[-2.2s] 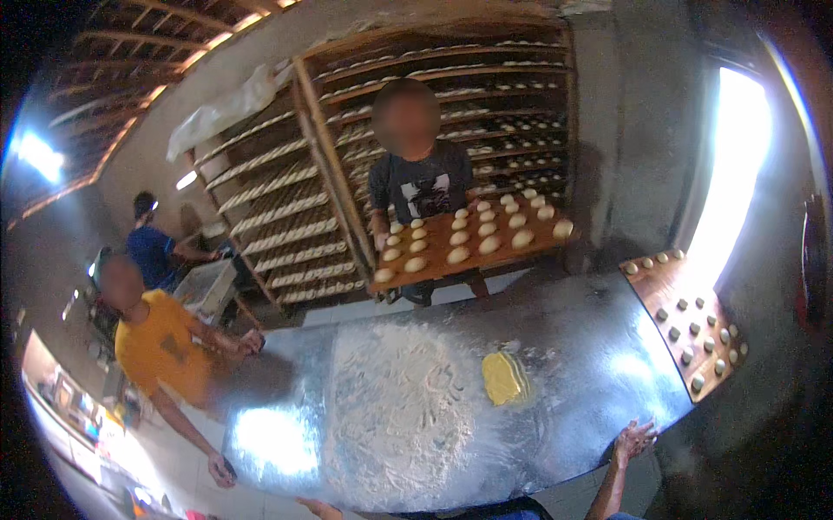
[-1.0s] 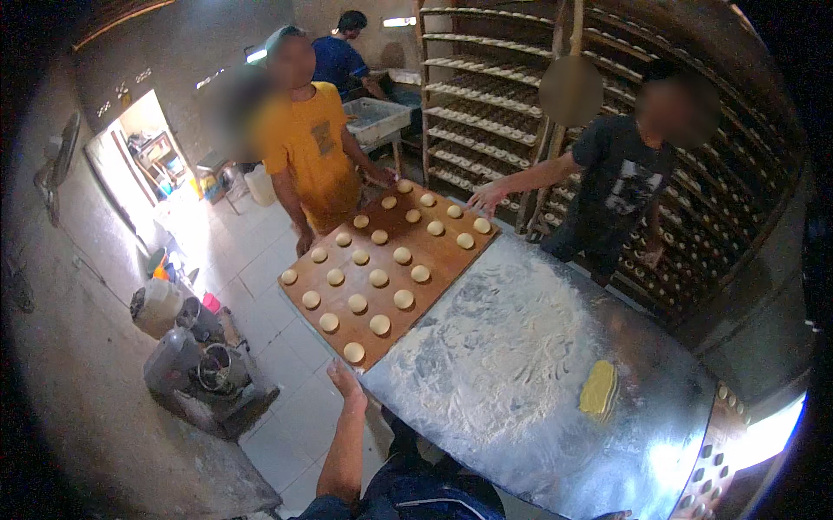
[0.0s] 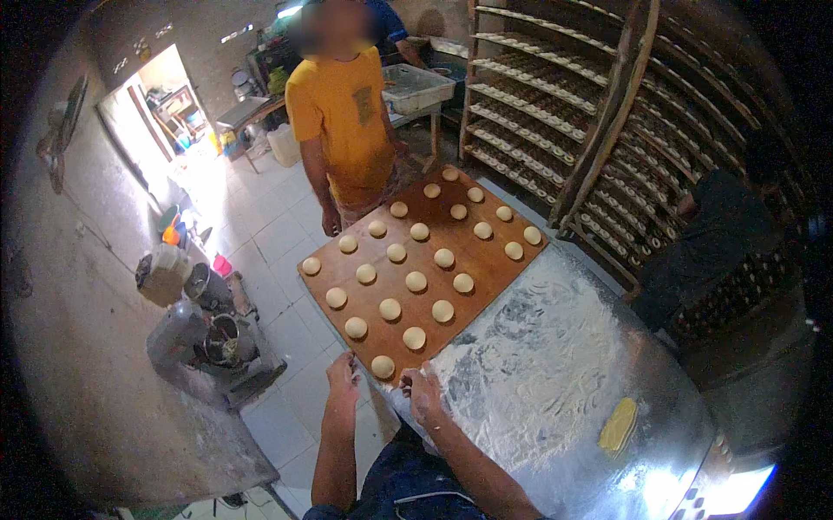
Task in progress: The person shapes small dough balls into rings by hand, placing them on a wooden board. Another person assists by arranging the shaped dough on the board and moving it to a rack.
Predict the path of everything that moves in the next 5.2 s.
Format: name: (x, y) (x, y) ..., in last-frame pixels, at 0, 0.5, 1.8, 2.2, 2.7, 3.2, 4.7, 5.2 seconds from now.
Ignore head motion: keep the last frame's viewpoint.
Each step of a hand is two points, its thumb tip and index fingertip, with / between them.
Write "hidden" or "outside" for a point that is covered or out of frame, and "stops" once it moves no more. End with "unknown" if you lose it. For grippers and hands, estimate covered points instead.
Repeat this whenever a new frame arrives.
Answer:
left hand: (348, 352)/(353, 351) (331, 318)/(347, 314) (605, 417)/(629, 435) (627, 451)/(639, 436) (618, 413)/(618, 408) (589, 424)/(596, 435) (582, 450)/(565, 457) (522, 443)/(554, 433)
right hand: (409, 370)/(413, 369) (354, 386)/(359, 367) (622, 462)/(630, 436) (643, 440)/(646, 414) (614, 422)/(635, 400) (576, 430)/(624, 394) (558, 481)/(564, 447) (526, 484)/(539, 471)

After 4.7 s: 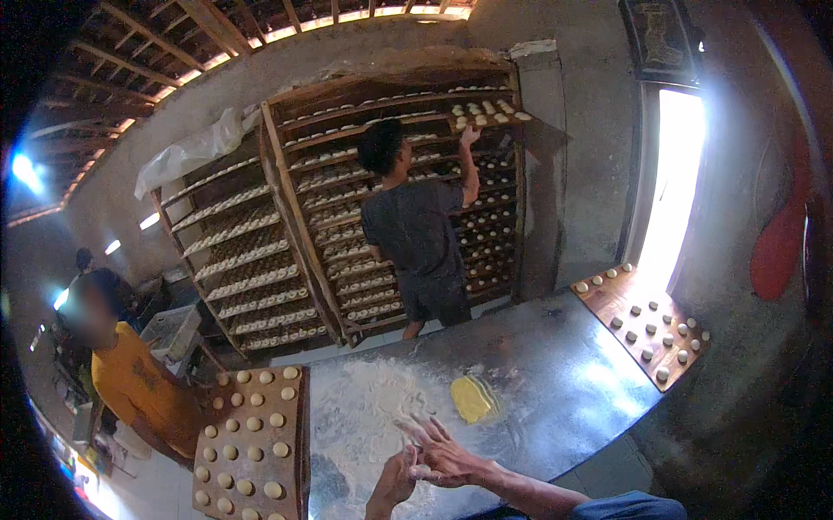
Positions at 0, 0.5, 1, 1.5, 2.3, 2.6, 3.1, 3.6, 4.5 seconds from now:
left hand: (406, 447)/(425, 458) (385, 481)/(407, 456) (407, 497)/(429, 481) (373, 489)/(407, 485) (377, 488)/(401, 480) (401, 491)/(421, 484) (412, 495)/(424, 490) (418, 497)/(429, 493) outside
right hand: (411, 476)/(410, 456) (400, 497)/(416, 482) (427, 510)/(409, 496) (408, 502)/(402, 489) (411, 502)/(401, 499) (424, 505)/(410, 496) (425, 512)/(414, 503) (426, 507)/(417, 499) (543, 444)/(545, 436)

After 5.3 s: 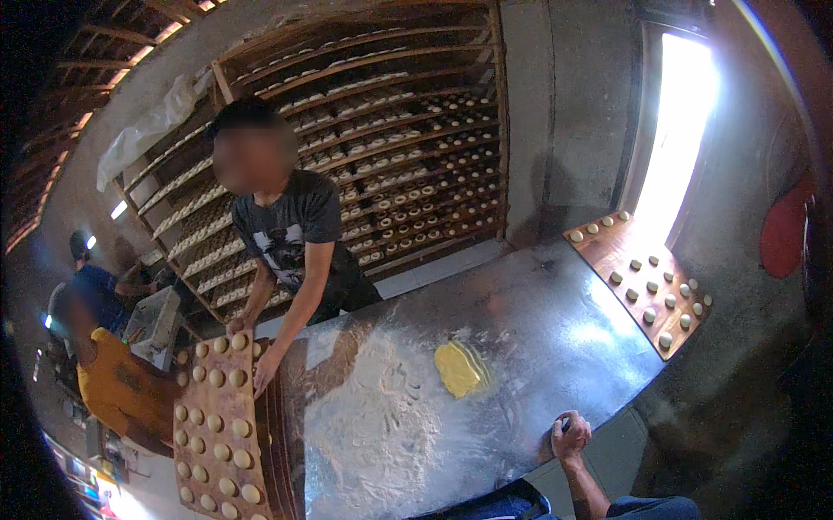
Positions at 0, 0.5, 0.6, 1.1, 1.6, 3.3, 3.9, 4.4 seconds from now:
left hand: outside outside outside outside (351, 501)/(337, 484) outside outside outside
right hand: (562, 422)/(564, 421) (560, 421)/(563, 420) (562, 422)/(564, 420) (554, 423)/(560, 420) (555, 500)/(557, 494) outside outside outside

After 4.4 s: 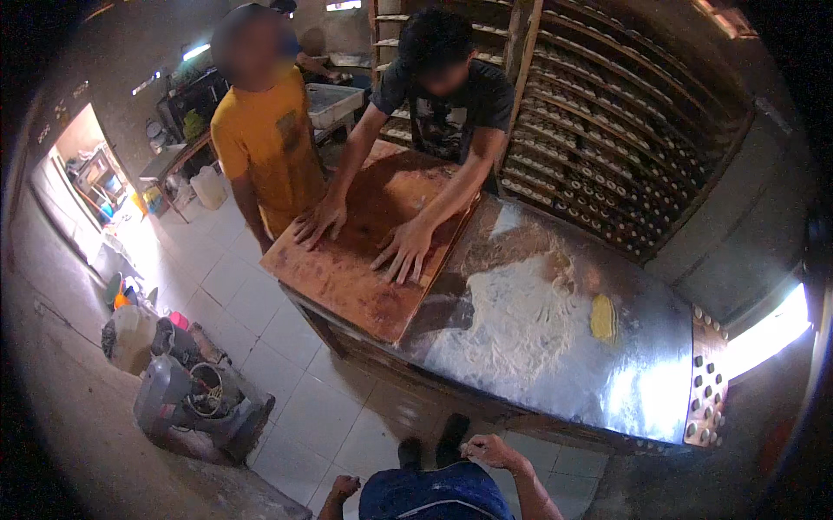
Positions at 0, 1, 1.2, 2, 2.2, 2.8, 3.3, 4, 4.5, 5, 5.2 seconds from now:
pale dough piece: hidden hidden hidden (395, 354) (489, 348) (530, 344) (543, 344) (517, 342) (476, 359) (398, 346) (381, 319)
pale dough piece: hidden hidden hidden (373, 300) (442, 327) (494, 325) stops
left hand: (363, 478)/(360, 485) (346, 341)/(344, 339) (347, 338)/(346, 334) (379, 304)/(372, 284) (451, 335)/(449, 317) (530, 348)/(528, 337) (539, 343)/(530, 329) (506, 319)/(505, 333) (464, 341)/(462, 350) (378, 330)/(390, 339) (354, 299)/(365, 310)
right hand: (464, 448)/(465, 453) (426, 360)/(418, 355) (424, 362)/(419, 360) (400, 355)/(393, 335) (491, 352)/(487, 342) (532, 350)/(546, 338) (557, 334)/(547, 323) (516, 345)/(517, 324) (472, 353)/(472, 362) (400, 343)/(401, 346) (387, 324)/(393, 315)

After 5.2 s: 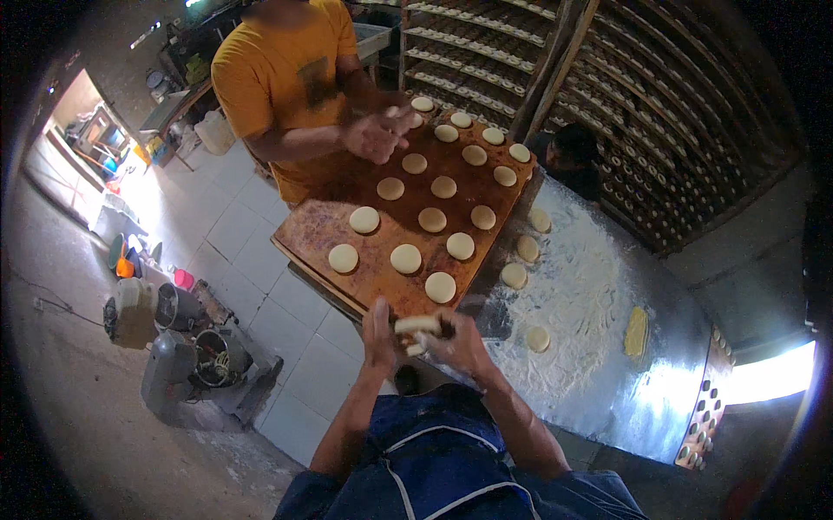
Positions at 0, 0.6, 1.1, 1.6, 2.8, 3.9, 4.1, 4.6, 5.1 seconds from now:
pale dough piece: (440, 287) (435, 291) (559, 348) (585, 347) (551, 347) (442, 346) (451, 333) (443, 287) (441, 287)
pale dough piece: (406, 259) (406, 259) (437, 266) (536, 336) stops
pale dough piece: (459, 246) (459, 246) (459, 246) (459, 246) (459, 246) (459, 246) (459, 246) (459, 246) (481, 264)
left hand: (384, 302)/(396, 311) (403, 297)/(397, 282) (444, 277)/(439, 257) (578, 350)/(576, 338) (538, 335)/(539, 336) (428, 322)/(430, 331) (434, 314)/(433, 320) (442, 276)/(434, 266) (432, 229)/(432, 213)
right hand: (424, 338)/(430, 323) (442, 297)/(441, 276) (557, 350)/(560, 340) (580, 356)/(589, 344) (549, 341)/(535, 344) (444, 348)/(444, 344) (444, 336)/(447, 327) (468, 261)/(475, 233) (477, 269)/(480, 261)

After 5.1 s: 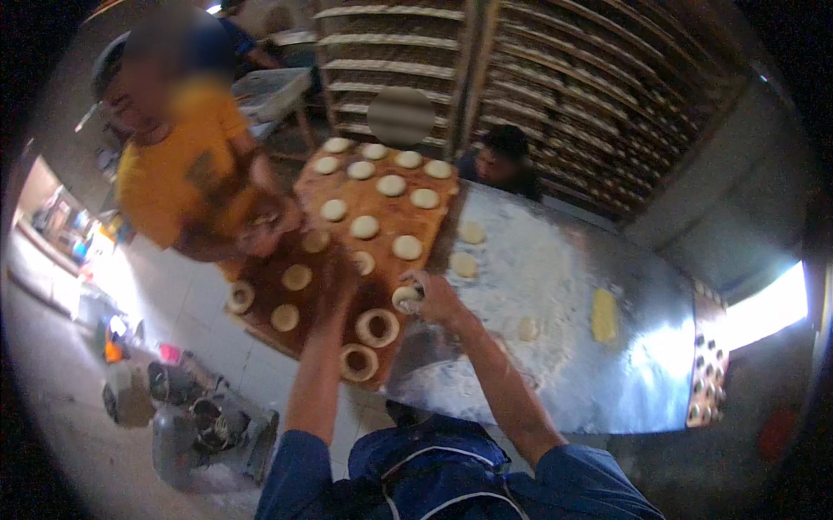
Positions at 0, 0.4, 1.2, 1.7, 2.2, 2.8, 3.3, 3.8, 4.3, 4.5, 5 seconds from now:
pale dough piece: (407, 298) (535, 358) (558, 353) (538, 360) (485, 378) (388, 399) (338, 382) (309, 346) stops
pale dough piece: (362, 264) (475, 303) (497, 308) stops
pale dough piece: (297, 277) (297, 277) (297, 277) (297, 277) (297, 277) (297, 277) (297, 277) (297, 277) (300, 283) (361, 287) (519, 331)
pale dough piece: (285, 317) (285, 317) (285, 317) (285, 317) (285, 317) (285, 317) (285, 317) (285, 317) (296, 312) (290, 322) (461, 305)
left hand: (364, 271)/(360, 255) (479, 310)/(468, 283) (551, 360)/(546, 343) (528, 351)/(522, 355) (473, 369)/(470, 373) (375, 377)/(374, 375) (325, 373)/(336, 379) (311, 336)/(302, 333) (289, 312)/(280, 299) (304, 322)/(291, 305) (457, 308)/(448, 289)
right hand: (405, 303)/(409, 294) (533, 358)/(539, 347) (554, 366)/(553, 341) (539, 345)/(526, 365) (484, 372)/(479, 373) (390, 391)/(387, 387) (336, 383)/(351, 384) (313, 300)/(313, 275) (292, 290)/(294, 276) (365, 296)/(369, 283) (511, 299)/(518, 282)

